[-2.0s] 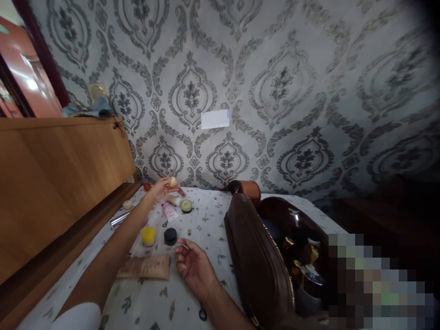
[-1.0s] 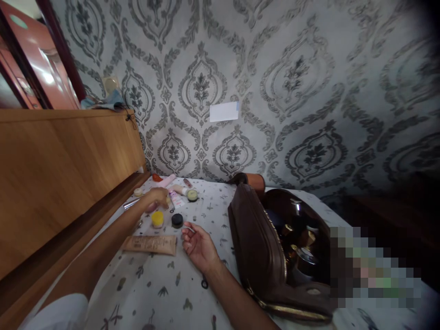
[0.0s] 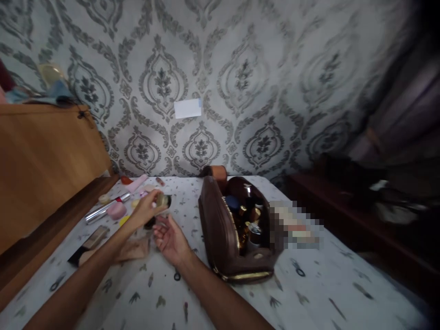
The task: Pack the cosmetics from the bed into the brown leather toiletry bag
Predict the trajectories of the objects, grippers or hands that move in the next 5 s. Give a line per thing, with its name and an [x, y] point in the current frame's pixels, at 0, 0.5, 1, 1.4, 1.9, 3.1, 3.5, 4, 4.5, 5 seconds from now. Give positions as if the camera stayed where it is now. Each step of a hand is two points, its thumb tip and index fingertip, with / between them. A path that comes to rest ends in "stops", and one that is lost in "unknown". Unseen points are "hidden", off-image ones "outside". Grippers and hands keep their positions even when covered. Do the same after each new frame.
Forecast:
green jar with dark lid: [163, 201] [157, 221] [156, 227] [149, 223] [152, 226] [150, 224] [148, 225] [149, 226] [156, 227] [164, 225]
left hand: [166, 206]/[165, 197] [160, 226]/[154, 211] [159, 231]/[157, 217] [153, 229]/[151, 214] [152, 229]/[153, 217] [148, 224]/[151, 215] [144, 221]/[153, 216] [142, 221]/[149, 214] [150, 227]/[151, 214] [155, 249]/[154, 231]
right hand: [168, 214]/[159, 218] [164, 216]/[161, 212] [162, 216]/[159, 217] [159, 219]/[159, 219] [162, 214]/[154, 220] [158, 215]/[148, 234] [155, 219]/[146, 235] [149, 234]/[147, 225] [159, 221]/[154, 220] [160, 217]/[159, 219]

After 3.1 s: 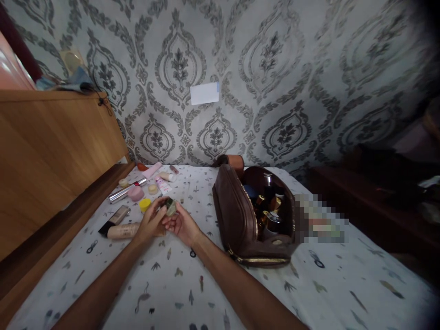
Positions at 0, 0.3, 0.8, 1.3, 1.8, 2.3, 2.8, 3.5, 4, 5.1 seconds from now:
green jar with dark lid: [169, 206] [167, 207] [167, 208] [172, 209] [178, 206] [210, 176] [268, 200] hidden hidden hidden
left hand: [167, 206]/[168, 199] [163, 203]/[169, 200] [161, 203]/[166, 198] [168, 209]/[167, 198] [174, 228]/[173, 212] [163, 223]/[161, 208] [167, 223]/[170, 217] [170, 228]/[174, 224] [170, 229]/[176, 225] [137, 208]/[143, 204]
right hand: [175, 199]/[165, 215] [173, 202]/[164, 216] [169, 214]/[164, 208] [176, 204]/[171, 204] [178, 201]/[176, 202] [211, 178]/[208, 161] [266, 209]/[256, 188] [263, 221]/[252, 214] [262, 220]/[255, 214] [173, 231]/[172, 232]

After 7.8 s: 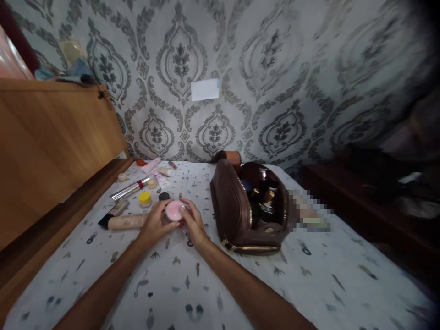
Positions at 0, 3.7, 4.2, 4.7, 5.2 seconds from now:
pink round jar: [175, 211] hidden [238, 185] stops

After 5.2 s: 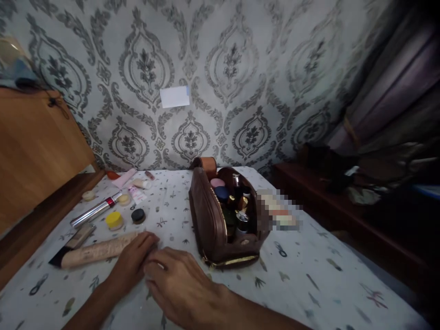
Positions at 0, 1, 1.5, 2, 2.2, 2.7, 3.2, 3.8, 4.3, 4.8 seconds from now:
left hand: [154, 251]/[160, 242] [160, 255]/[163, 247] [159, 255]/[163, 247] [160, 254]/[163, 244] [160, 253]/[163, 245] [158, 253]/[162, 244] [157, 253]/[163, 247] [150, 245]/[159, 239] [115, 224]/[112, 211] [117, 224]/[114, 216]

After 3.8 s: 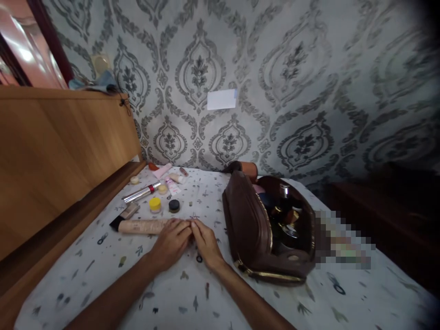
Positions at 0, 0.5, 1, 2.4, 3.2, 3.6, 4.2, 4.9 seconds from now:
jar with yellow lid: [155, 204] [155, 203] [156, 205] [184, 230] [187, 224] stops
left hand: [186, 234]/[195, 231] [156, 208]/[155, 197] [159, 208]/[156, 201] [179, 235]/[185, 217] [189, 232]/[186, 216] [189, 234]/[185, 215] [190, 234]/[187, 217] [190, 233]/[189, 220]
right hand: [191, 221]/[183, 226] [188, 228]/[184, 234] [187, 229]/[184, 233] [179, 241]/[185, 224] [194, 224]/[191, 219] [195, 221]/[192, 221] [196, 220]/[192, 219] [198, 219]/[193, 221]

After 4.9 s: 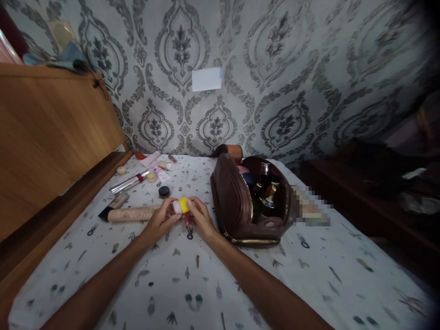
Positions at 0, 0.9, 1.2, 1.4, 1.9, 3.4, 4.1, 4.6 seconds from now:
jar with yellow lid: [181, 205] [190, 194] [241, 159] [268, 147] [248, 175] hidden [252, 192] [252, 192]
left hand: [180, 214]/[180, 203] [182, 218]/[181, 211] [182, 217]/[183, 207] [182, 218]/[183, 208] [181, 216]/[181, 208] [183, 219]/[184, 212] [185, 219]/[187, 212] [183, 218]/[184, 209]
right hand: [187, 200]/[184, 204] [187, 194]/[189, 189] [237, 161]/[234, 154] [259, 148]/[260, 144] [247, 178]/[248, 175] [246, 188]/[245, 191] [221, 215]/[217, 216] [181, 213]/[176, 210]

